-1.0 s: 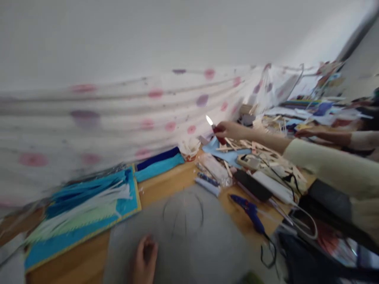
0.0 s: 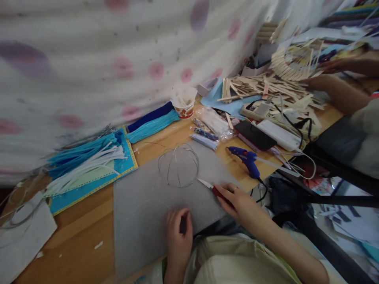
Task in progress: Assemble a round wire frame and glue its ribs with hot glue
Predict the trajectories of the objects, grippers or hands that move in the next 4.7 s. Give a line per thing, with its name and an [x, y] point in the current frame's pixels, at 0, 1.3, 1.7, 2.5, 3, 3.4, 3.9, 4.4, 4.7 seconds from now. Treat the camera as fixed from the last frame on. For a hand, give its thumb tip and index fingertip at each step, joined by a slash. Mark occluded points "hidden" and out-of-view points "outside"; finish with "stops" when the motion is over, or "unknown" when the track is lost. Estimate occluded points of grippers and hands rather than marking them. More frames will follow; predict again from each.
red-handled craft knife: [215, 190] [213, 183] [213, 182] [213, 182] [213, 182] [213, 182] [213, 182] [213, 151] [206, 141]
left hand: [187, 215]/[189, 213] [208, 221]/[202, 204] [218, 216]/[214, 195] [160, 171]/[159, 166] [163, 173]/[164, 169] [166, 176]/[168, 174] [166, 175]/[166, 174] [166, 176]/[164, 168] [166, 177]/[167, 167]
right hand: [220, 197]/[212, 188] [217, 192]/[209, 181] [219, 190]/[210, 180] [220, 188]/[211, 179] [220, 188]/[211, 179] [218, 189]/[210, 179] [221, 191]/[211, 181] [211, 155]/[209, 144] [206, 145]/[206, 135]

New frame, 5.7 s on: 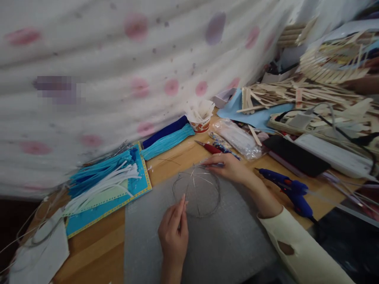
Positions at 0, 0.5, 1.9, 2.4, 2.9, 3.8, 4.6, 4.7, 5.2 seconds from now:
left hand: [182, 210]/[186, 196] [183, 210]/[187, 198] [182, 209]/[186, 197] [193, 183]/[184, 172] [188, 177]/[190, 171] stops

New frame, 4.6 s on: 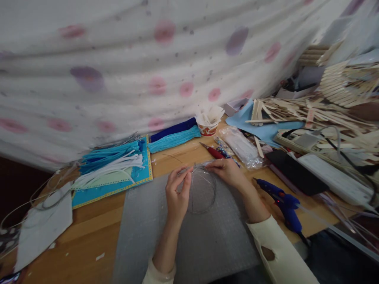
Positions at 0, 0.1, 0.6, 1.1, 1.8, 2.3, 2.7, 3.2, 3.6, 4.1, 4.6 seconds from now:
left hand: [189, 174]/[192, 168] [189, 174]/[192, 168] [189, 174]/[193, 168] [189, 174]/[192, 168] [188, 174]/[187, 165] [188, 174]/[192, 169] [186, 174]/[192, 169] [165, 182]/[167, 175] [176, 202]/[176, 197] [180, 202]/[181, 201] [180, 201]/[182, 201]

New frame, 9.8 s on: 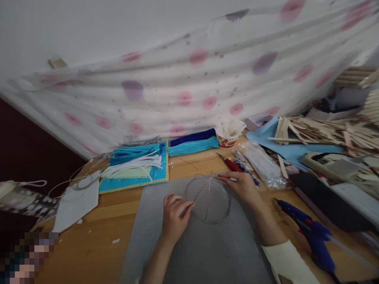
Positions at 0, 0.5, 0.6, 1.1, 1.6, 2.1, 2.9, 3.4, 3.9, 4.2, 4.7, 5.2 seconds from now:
left hand: [191, 203]/[194, 206] [192, 203]/[194, 205] [192, 203]/[194, 205] [192, 204]/[195, 206] [192, 205]/[195, 207] [193, 205]/[194, 207] [193, 204]/[195, 206] [193, 204]/[194, 206] [184, 202]/[188, 198] [188, 204]/[192, 203] [191, 204]/[193, 205] [191, 203]/[193, 205]
right hand: [220, 177]/[217, 177] [226, 175]/[221, 173] [224, 178]/[223, 177] [219, 181]/[219, 180] [219, 183]/[213, 178] [219, 182]/[212, 177] [220, 181]/[213, 177] [238, 168]/[220, 174] [242, 166]/[223, 174] [236, 166]/[219, 176] [220, 175]/[215, 173] [220, 178]/[215, 174]

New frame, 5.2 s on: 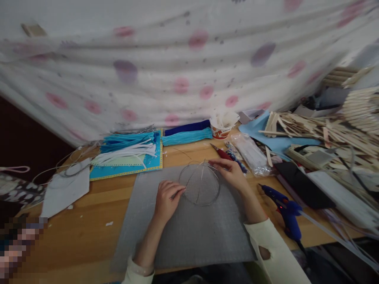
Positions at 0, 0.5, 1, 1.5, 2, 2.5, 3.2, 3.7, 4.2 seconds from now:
round ribbed wire frame: [200, 184] [199, 184] [200, 184] [200, 183] [200, 184] [203, 185] [206, 185] stops
left hand: [184, 187]/[186, 189] [184, 188]/[186, 189] [185, 189]/[187, 190] [185, 190]/[187, 190] [185, 189]/[187, 190] [206, 169]/[203, 160] [203, 163]/[204, 161] [203, 162]/[204, 160] [206, 162]/[203, 160]
right hand: [212, 164]/[208, 162] [212, 165]/[209, 162] [212, 164]/[209, 162] [213, 164]/[209, 163] [213, 164]/[209, 163] [213, 164]/[209, 163] [213, 164]/[208, 161] [216, 161]/[211, 159] [228, 151]/[220, 161]

